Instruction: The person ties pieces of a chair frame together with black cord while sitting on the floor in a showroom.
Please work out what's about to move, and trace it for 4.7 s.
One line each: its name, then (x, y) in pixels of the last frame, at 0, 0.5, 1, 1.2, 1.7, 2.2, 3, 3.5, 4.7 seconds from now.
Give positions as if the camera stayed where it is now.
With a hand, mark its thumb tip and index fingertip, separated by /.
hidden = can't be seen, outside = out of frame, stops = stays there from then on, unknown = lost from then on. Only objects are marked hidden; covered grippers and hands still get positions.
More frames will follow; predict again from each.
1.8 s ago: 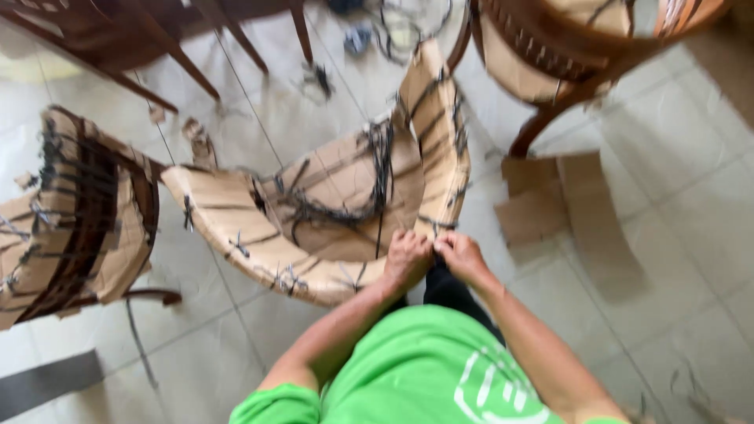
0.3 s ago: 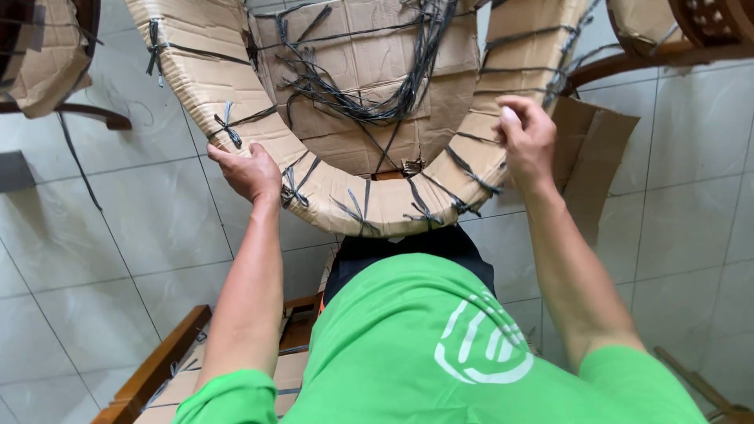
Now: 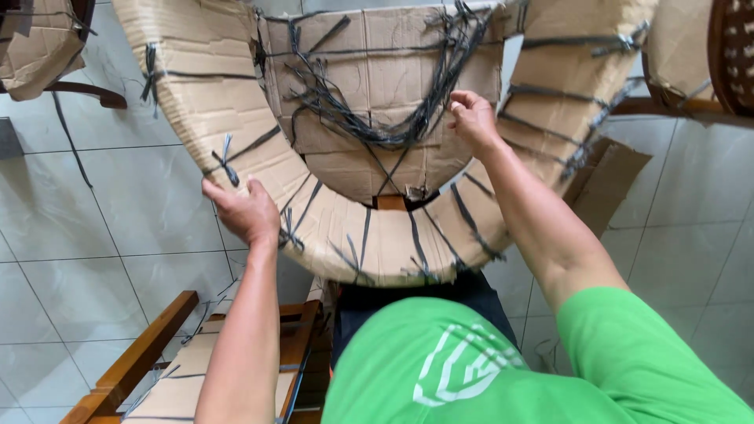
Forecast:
cardboard-wrapped wooden chair: (377, 141) (386, 149) (397, 160) (401, 159) (406, 159) (389, 161) stops
black cord strand: hidden (448, 84) (439, 87) (435, 142) (451, 181) (371, 203) (110, 157) (92, 163) (312, 278)
left hand: (252, 183)/(205, 174) (252, 183)/(205, 177) (258, 197)/(211, 190) (251, 189)/(224, 187) (255, 227)/(263, 216) (361, 164)/(375, 151) outside outside (309, 287)/(311, 285)
right hand: (455, 104)/(453, 93) (440, 89)/(442, 75) (446, 117)/(436, 98) (450, 168)/(441, 149) (456, 217)/(446, 191) (393, 242)/(380, 228) (318, 218)/(309, 216) (392, 244)/(389, 245) (302, 289)/(333, 255)

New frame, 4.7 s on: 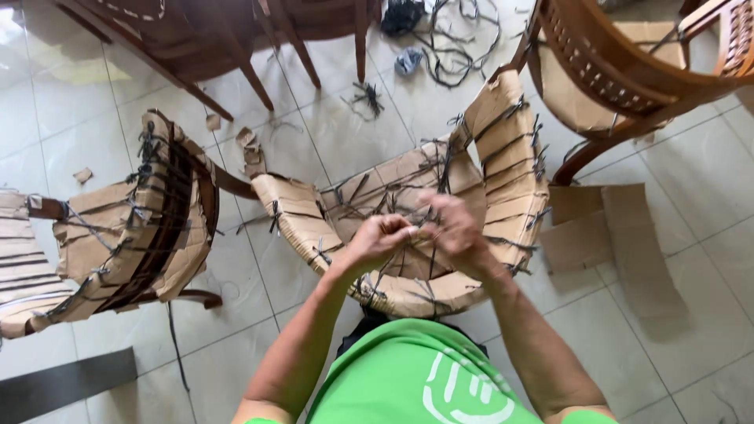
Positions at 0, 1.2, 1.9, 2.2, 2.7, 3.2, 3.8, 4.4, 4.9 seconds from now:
black cord strand: (415, 226) (397, 257) (363, 249) (372, 230) (377, 200) (374, 218) (370, 226) (335, 242) (309, 249)
left hand: (414, 237)/(415, 239) (393, 261)/(393, 262) (346, 252)/(345, 252) (312, 259)/(312, 263) (295, 290)/(304, 294) (334, 246)/(340, 251) (340, 253)/(346, 252) (296, 265)/(305, 259) (284, 249)/(290, 252)
right hand: (412, 229)/(420, 200) (400, 261)/(398, 258) (382, 253)/(381, 256) (390, 227)/(388, 225) (382, 199)/(381, 199) (368, 228)/(368, 228) (371, 233)/(371, 235) (375, 218)/(381, 222) (367, 224)/(374, 231)

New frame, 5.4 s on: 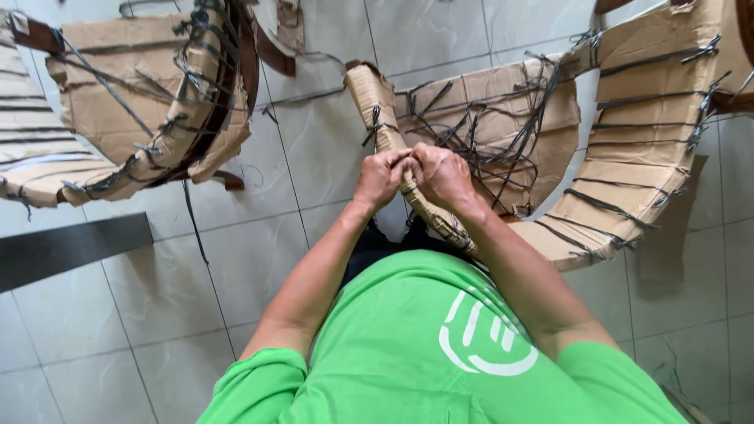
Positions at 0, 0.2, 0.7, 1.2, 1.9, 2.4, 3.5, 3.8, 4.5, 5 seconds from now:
black cord strand: (408, 160) (404, 161) (405, 144) (390, 147) (393, 145) (398, 154) (388, 173) (391, 177) (390, 175) (409, 173)
left hand: (408, 161)/(415, 156) (403, 166)/(414, 170) (398, 145)/(402, 143) (396, 150)/(399, 149) (394, 137)/(391, 146) (397, 137)/(396, 138) (384, 180)/(383, 188) (384, 183)/(391, 189) (375, 183)/(377, 190) (392, 172)/(394, 179)
right hand: (410, 159)/(415, 163) (404, 152)/(408, 158) (417, 134)/(419, 140) (402, 160)/(390, 137) (400, 153)/(403, 145) (405, 162)/(406, 161) (392, 173)/(395, 178) (394, 175)/(395, 179) (402, 167)/(405, 170) (429, 168)/(432, 178)

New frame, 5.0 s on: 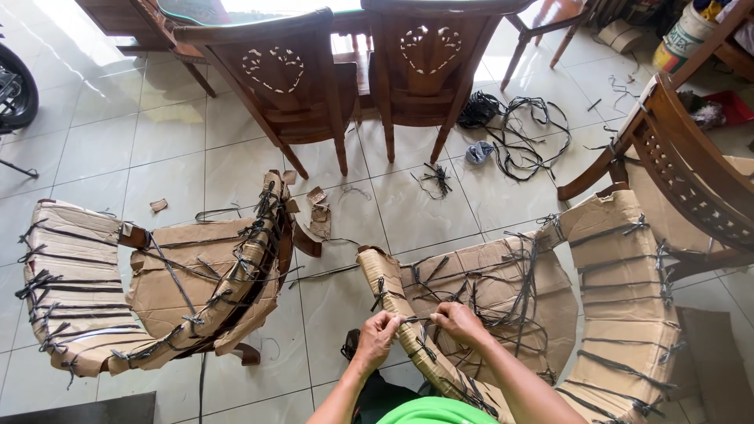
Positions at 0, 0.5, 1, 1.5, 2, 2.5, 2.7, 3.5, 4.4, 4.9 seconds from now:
black cord strand: (415, 319) (409, 317) (394, 319) (392, 320) (393, 310) (390, 309) (391, 309) (389, 310) (395, 316) (395, 320)
left hand: (399, 318)/(402, 325) (403, 324)/(404, 315) (402, 323)/(404, 320) (403, 318)/(400, 318) (389, 316)/(384, 307) (394, 327)/(379, 299) (394, 325)/(379, 299) (390, 326)/(381, 295) (395, 330)/(392, 319) (393, 323)/(387, 327)
right hand: (432, 314)/(436, 323) (416, 320)/(423, 326) (400, 312)/(393, 316) (403, 315)/(403, 320) (400, 315)/(403, 320) (399, 316)/(401, 318) (399, 315)/(400, 315) (400, 320)/(392, 314) (397, 318)/(399, 325) (394, 322)/(396, 324)

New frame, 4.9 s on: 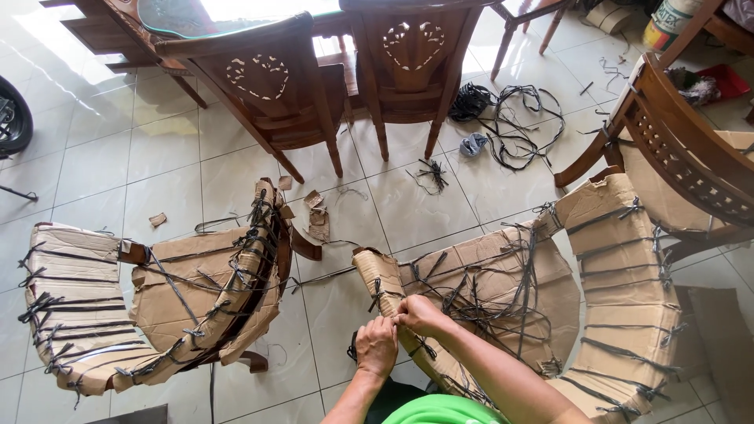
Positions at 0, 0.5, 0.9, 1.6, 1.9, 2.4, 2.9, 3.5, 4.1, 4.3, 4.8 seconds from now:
cardboard-wrapped wooden chair: (521, 309) (521, 309) (488, 289) (484, 272) (485, 275) (483, 306) (496, 295) stops
black cord strand: (396, 320) (401, 324) (391, 302) stops
black cord strand: hidden hidden hidden (457, 288) (455, 279) (495, 269) (520, 282) (458, 298) (493, 294) (486, 299) (481, 307)
left hand: (394, 323)/(388, 328) (392, 340)/(388, 342) (370, 287)/(337, 278) (360, 281)/(334, 273) (361, 278)/(334, 273) (355, 288)/(332, 282) (463, 280)/(476, 292) (420, 223)/(434, 235) (461, 276)/(440, 264) (483, 326)/(486, 315) (421, 331)/(425, 348)
right hand: (395, 322)/(397, 324) (417, 314)/(418, 315) (490, 321)/(490, 322) (457, 292)/(460, 281) (450, 285)/(455, 275) (502, 283)/(497, 270) (553, 314)/(530, 294) (513, 365)/(490, 345) (514, 324)/(503, 294) (506, 319)/(494, 281) (535, 312)/(539, 283)

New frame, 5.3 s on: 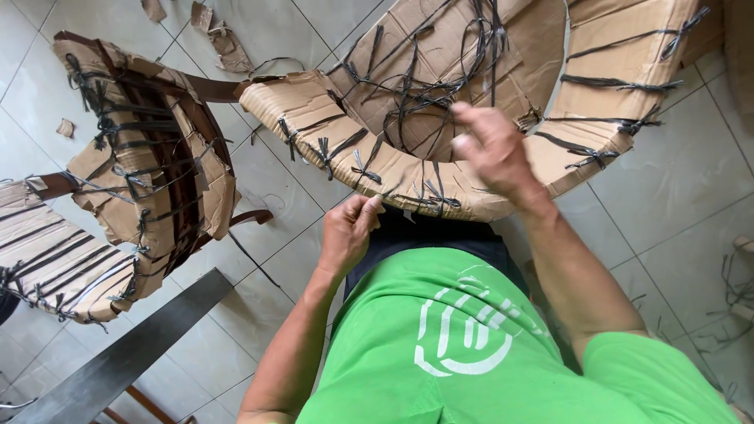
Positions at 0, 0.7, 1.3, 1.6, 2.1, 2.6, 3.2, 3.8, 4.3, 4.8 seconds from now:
black cord strand: (418, 159) (398, 147) (389, 53) (376, 60) (355, 72) (295, 105) (344, 79) (344, 75) (354, 75) (338, 76)
left hand: (378, 199)/(383, 211) (362, 193)/(366, 200) (335, 182)/(342, 180) (361, 123)/(365, 120) (335, 80)/(347, 75) (250, 138)/(260, 133) (344, 71)/(339, 68) (347, 86)/(351, 79) (356, 81)/(355, 91) (335, 78)/(327, 53)
right hand: (456, 143)/(451, 114) (409, 138)/(405, 141) (393, 62)/(387, 68) (371, 62)/(371, 70) (381, 46)/(389, 54) (372, 28)/(381, 40) (353, 91)/(360, 94) (344, 76)/(353, 82) (359, 68)/(348, 63) (339, 81)/(328, 71)

